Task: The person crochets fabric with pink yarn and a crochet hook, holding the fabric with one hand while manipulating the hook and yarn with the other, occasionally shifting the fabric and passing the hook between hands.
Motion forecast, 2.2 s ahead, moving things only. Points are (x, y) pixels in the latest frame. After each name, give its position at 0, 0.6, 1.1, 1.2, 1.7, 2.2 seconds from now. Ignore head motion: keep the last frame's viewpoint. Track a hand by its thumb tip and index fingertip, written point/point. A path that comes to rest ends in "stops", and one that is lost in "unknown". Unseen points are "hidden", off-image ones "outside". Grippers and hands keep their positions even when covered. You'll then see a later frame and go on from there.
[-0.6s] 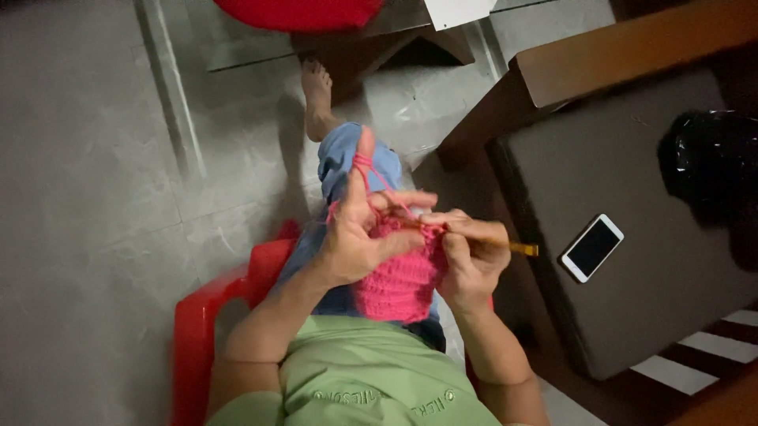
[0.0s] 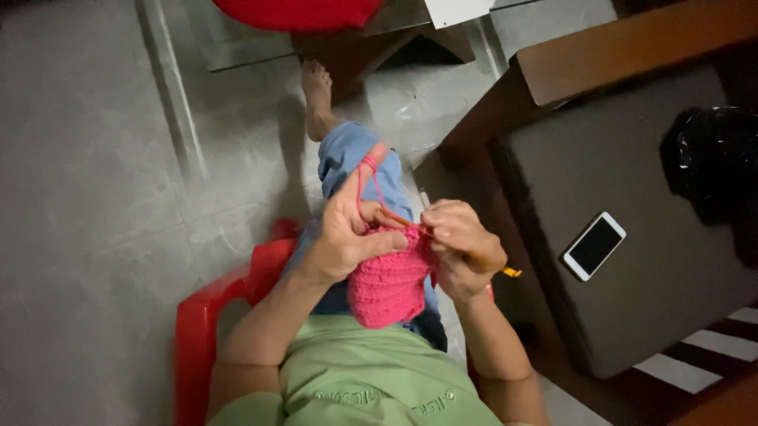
gold crochet hook: (452, 244) (481, 219) (457, 226) (453, 230) (458, 239) (433, 248)
left hand: (411, 248)/(379, 150) (405, 245)/(396, 158) (418, 238)/(392, 155) (417, 227)/(389, 156) (410, 235)/(386, 155) (413, 234)/(404, 168)
right hand: (429, 244)/(432, 237) (471, 221)/(471, 217) (436, 223)/(442, 220) (428, 226)/(434, 218) (437, 240)/(440, 230) (412, 239)/(418, 238)

